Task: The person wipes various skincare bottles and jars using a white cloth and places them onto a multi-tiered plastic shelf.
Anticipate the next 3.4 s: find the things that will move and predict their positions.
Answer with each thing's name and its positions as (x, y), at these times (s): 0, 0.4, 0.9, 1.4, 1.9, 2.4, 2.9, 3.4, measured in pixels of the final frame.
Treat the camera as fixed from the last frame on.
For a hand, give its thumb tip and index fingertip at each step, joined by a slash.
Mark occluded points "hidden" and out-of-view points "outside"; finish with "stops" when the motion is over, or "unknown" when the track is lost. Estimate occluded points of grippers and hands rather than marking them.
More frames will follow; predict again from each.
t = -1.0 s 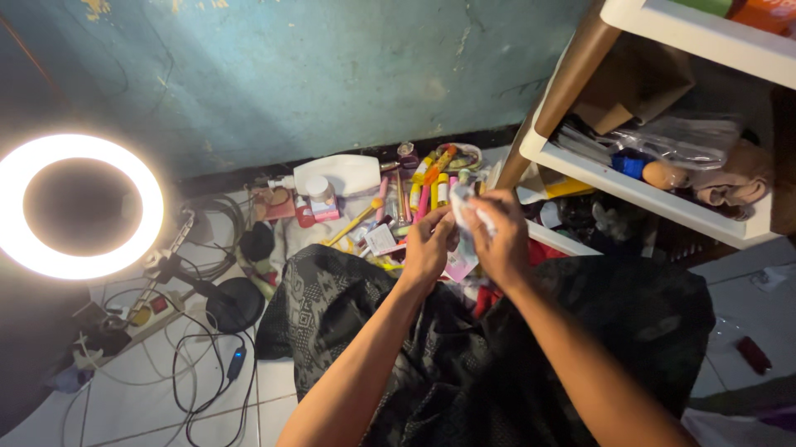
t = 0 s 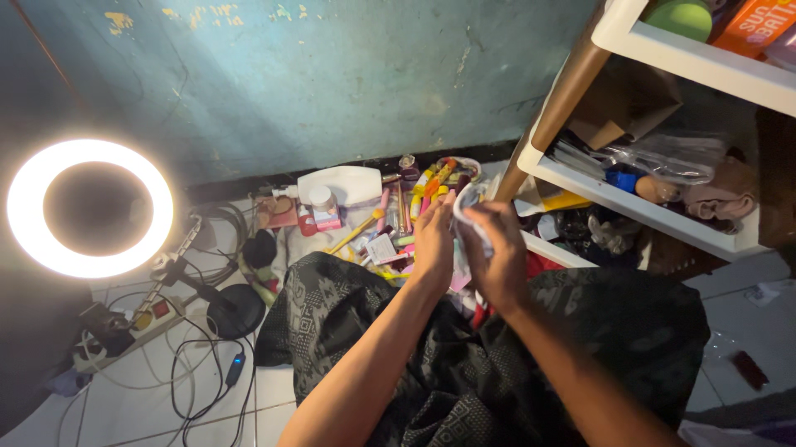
white cloth: (471, 217) (465, 235) (477, 211) (502, 191) (517, 189) (517, 202) (511, 232) (511, 238)
slim dark maroon cosmetic tube: (453, 216) (453, 189) (462, 192) (477, 205) (482, 209) (485, 203) (498, 185) (490, 178)
left hand: (447, 196)/(463, 195) (444, 191)/(455, 178) (454, 189)/(467, 178) (469, 181)/(487, 174) (476, 186)/(494, 184) (479, 181)/(494, 179) (485, 182)/(500, 180) (474, 178)/(486, 171)
right hand: (464, 227)/(467, 208) (458, 244)/(455, 222) (470, 228)/(470, 202) (498, 197)/(496, 176) (510, 192)/(514, 173) (512, 207)/(513, 188) (501, 234)/(503, 216) (500, 243)/(505, 214)

